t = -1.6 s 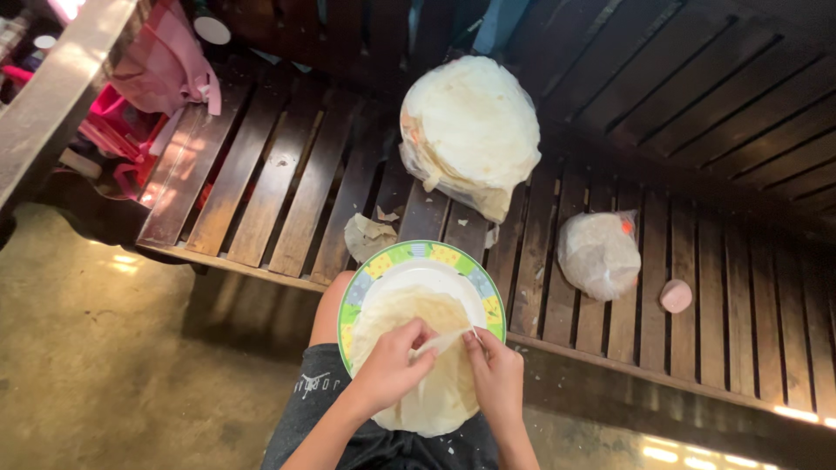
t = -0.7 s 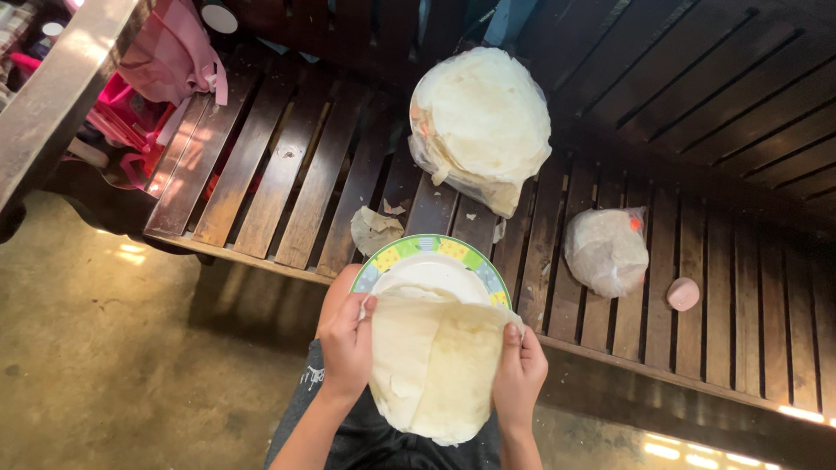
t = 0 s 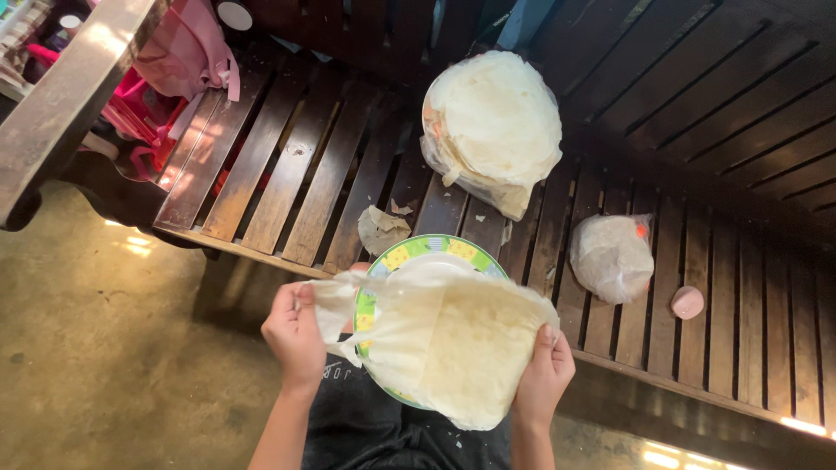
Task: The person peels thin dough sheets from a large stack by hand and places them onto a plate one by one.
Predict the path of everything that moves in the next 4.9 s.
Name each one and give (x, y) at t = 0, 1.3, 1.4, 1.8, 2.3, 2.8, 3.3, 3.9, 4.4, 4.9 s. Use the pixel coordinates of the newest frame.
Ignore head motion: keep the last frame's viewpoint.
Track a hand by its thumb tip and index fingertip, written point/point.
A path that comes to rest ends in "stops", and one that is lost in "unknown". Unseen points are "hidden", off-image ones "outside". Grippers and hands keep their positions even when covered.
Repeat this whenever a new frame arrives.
thin torn dough sheet: (381, 326) (434, 278) (383, 268) (432, 252) (578, 118) (500, 115) stops
small stack of round dough sheets: (481, 350) (632, 287) (712, 282) (618, 292) (472, 304) (463, 322) (463, 322) (463, 322) (430, 331) (429, 328)
left hand: (309, 288)/(317, 293) (381, 259)/(386, 245) (341, 242)/(345, 233) (450, 210)/(453, 210) (567, 65)/(579, 58) (570, 122)/(578, 48) (652, 323)/(689, 265) (542, 460)/(551, 446) (449, 421)/(453, 391) (449, 391)/(452, 376)
right hand: (549, 327)/(528, 323) (697, 292)/(665, 309) (761, 310)/(737, 310) (608, 279)/(591, 279) (456, 341)/(470, 315) (482, 383)/(493, 361) (572, 393)/(584, 370) (594, 397)/(598, 377) (498, 382)/(493, 376) (499, 367)/(496, 366)

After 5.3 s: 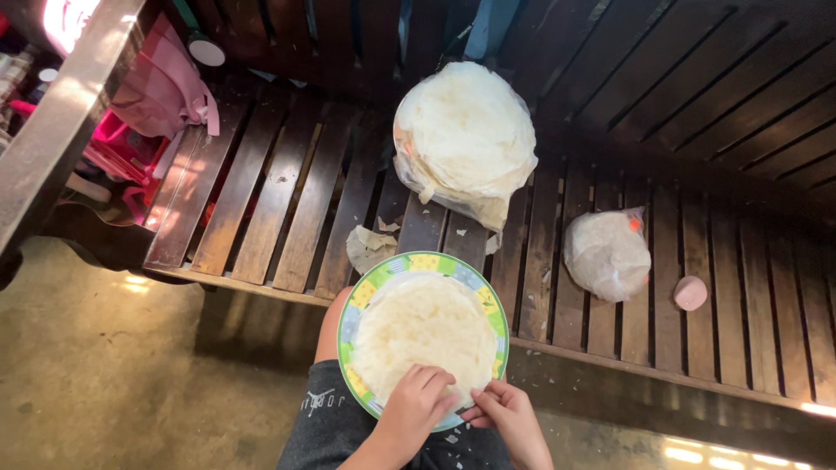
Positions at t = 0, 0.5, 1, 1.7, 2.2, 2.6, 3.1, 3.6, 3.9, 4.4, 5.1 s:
small stack of round dough sheets: (426, 341) (425, 341) (426, 344) (421, 345) (424, 370) (434, 348) (427, 348) (420, 349) stops
left hand: (451, 401)/(451, 384) (455, 412)/(452, 391) (455, 410)/(445, 388) (440, 406)/(439, 399) (441, 461)/(437, 433) (368, 374)/(376, 352) (447, 414)/(444, 397) (457, 397)/(448, 391) (444, 407)/(445, 399) (455, 398)/(444, 391) (436, 400)/(429, 391)
right hand: (477, 391)/(471, 395) (474, 396)/(469, 401) (474, 400)/(468, 394) (464, 413)/(467, 414) (482, 346)/(475, 335) (483, 402)/(479, 388) (498, 376)/(485, 375) (470, 393)/(467, 394) (466, 394)/(462, 393) (466, 392)/(460, 394) (462, 398)/(464, 396)

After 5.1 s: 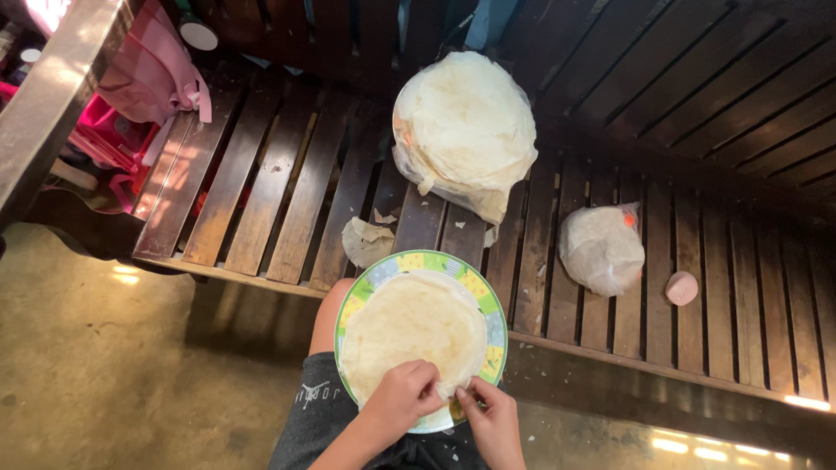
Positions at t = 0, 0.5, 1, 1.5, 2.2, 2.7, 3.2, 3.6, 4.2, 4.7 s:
small stack of round dough sheets: (414, 343) (412, 345) (415, 344) (412, 348) (414, 352) (414, 351) (414, 352) (411, 355) (408, 353) (402, 360)
left hand: (435, 395)/(428, 387) (453, 399)/(440, 386) (444, 396)/(438, 390) (441, 397)/(433, 391) (444, 415)/(442, 408) (460, 404)/(450, 390) (449, 380)/(443, 378) (463, 398)/(451, 388) (448, 386)/(440, 384) (456, 388)/(436, 384)
right hand: (460, 393)/(462, 392) (455, 392)/(456, 395) (461, 395)/(461, 391) (457, 400)/(458, 395) (480, 379)/(473, 385) (479, 388)/(474, 385) (464, 401)/(462, 401) (463, 404)/(465, 409) (461, 378)/(469, 383) (460, 388)/(456, 386)

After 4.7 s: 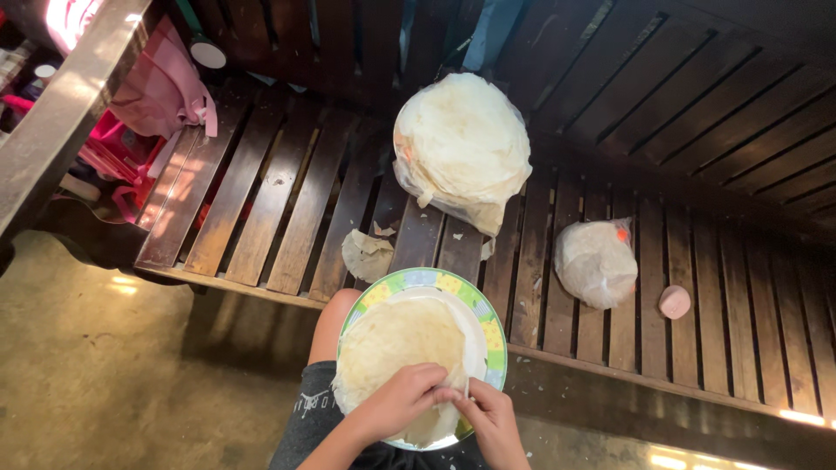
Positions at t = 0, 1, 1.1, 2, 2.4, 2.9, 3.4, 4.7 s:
small stack of round dough sheets: (401, 368) (395, 376) (389, 375) (431, 388) (440, 388) (439, 409) (443, 390) (433, 403)
left hand: (454, 394)/(434, 391) (437, 393)/(425, 369) (458, 405)/(436, 357) (429, 388)/(437, 375) (407, 366)/(408, 360) (430, 373)/(425, 347) (388, 352)/(393, 339) (436, 372)/(446, 362)
right hand: (458, 396)/(453, 395) (452, 383)/(457, 373) (447, 396)/(450, 384) (451, 377)/(463, 345) (469, 369)/(466, 358) (454, 387)/(454, 369) (480, 374)/(480, 365) (470, 368)/(474, 347)

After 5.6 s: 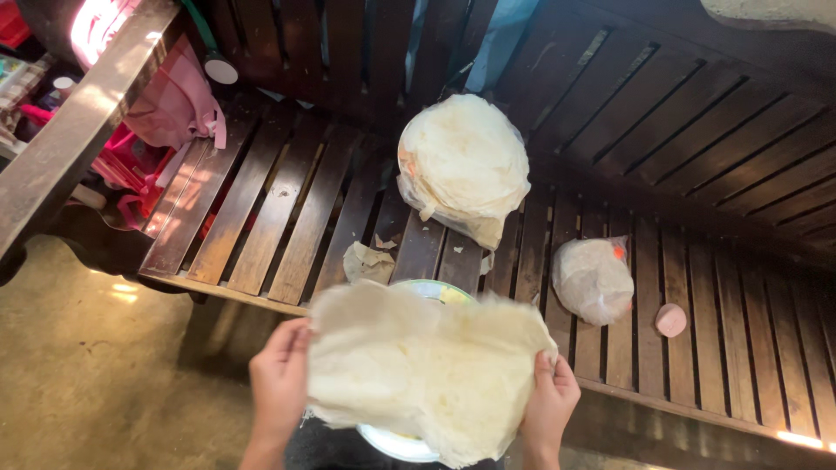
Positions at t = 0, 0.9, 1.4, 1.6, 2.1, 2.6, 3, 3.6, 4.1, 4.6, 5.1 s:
small stack of round dough sheets: (483, 379) (453, 373) hidden hidden hidden (381, 349) stops
thin round dough sheet: (368, 355) (207, 370) (432, 372) (426, 369) (429, 367) (447, 363) (451, 388) (442, 373) (429, 366) (427, 365) (442, 356)
left hand: (306, 331)/(314, 324) (228, 346)/(242, 326) (389, 324)/(384, 318) (368, 331)/(362, 322) (441, 398)/(432, 379) (417, 398)/(422, 387) (416, 410)/(438, 392) (385, 374)/(398, 353) (403, 388)/(402, 380) (414, 392)/(411, 389) (407, 377)/(416, 365)
right hand: (542, 352)/(528, 348) (502, 334)/(504, 331) (489, 361)/(473, 348) (489, 368)/(473, 356) (447, 402)/(447, 376) (429, 421)/(439, 382) (496, 382)/(478, 364) (496, 375)/(496, 345) (499, 377)/(496, 353) (467, 374)/(473, 350) (429, 403)/(428, 386)

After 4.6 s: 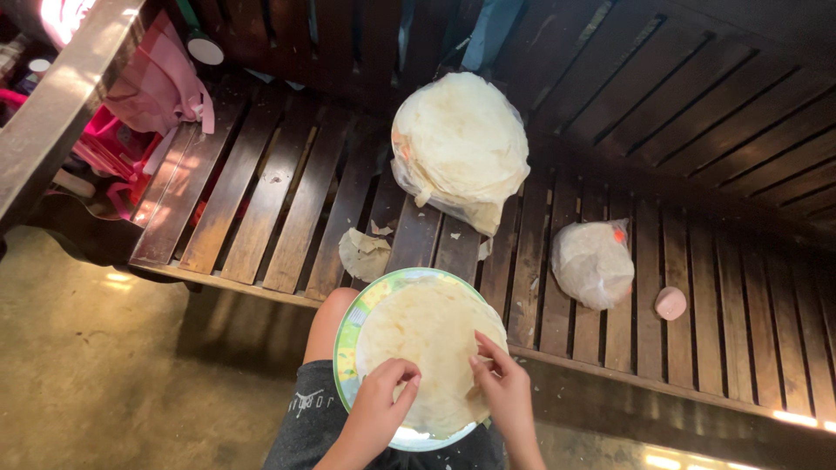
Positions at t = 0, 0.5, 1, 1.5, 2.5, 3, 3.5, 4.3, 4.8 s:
thin round dough sheet: (431, 352) (446, 344) stops
left hand: (418, 381)/(415, 377) (411, 365)/(420, 353) (423, 376)/(428, 354) (409, 366)/(418, 368) (422, 379)/(426, 377) (422, 376)/(427, 377) (427, 382)/(429, 381) (428, 389)/(427, 379) (423, 384)/(427, 379)
right hand: (472, 362)/(477, 337) (433, 391)/(433, 374) (424, 397)/(431, 362) (434, 387)/(432, 364) (438, 389)/(434, 367) (438, 390)/(430, 368) (437, 386)/(437, 370) (443, 380)/(454, 356) (447, 367)/(450, 372)

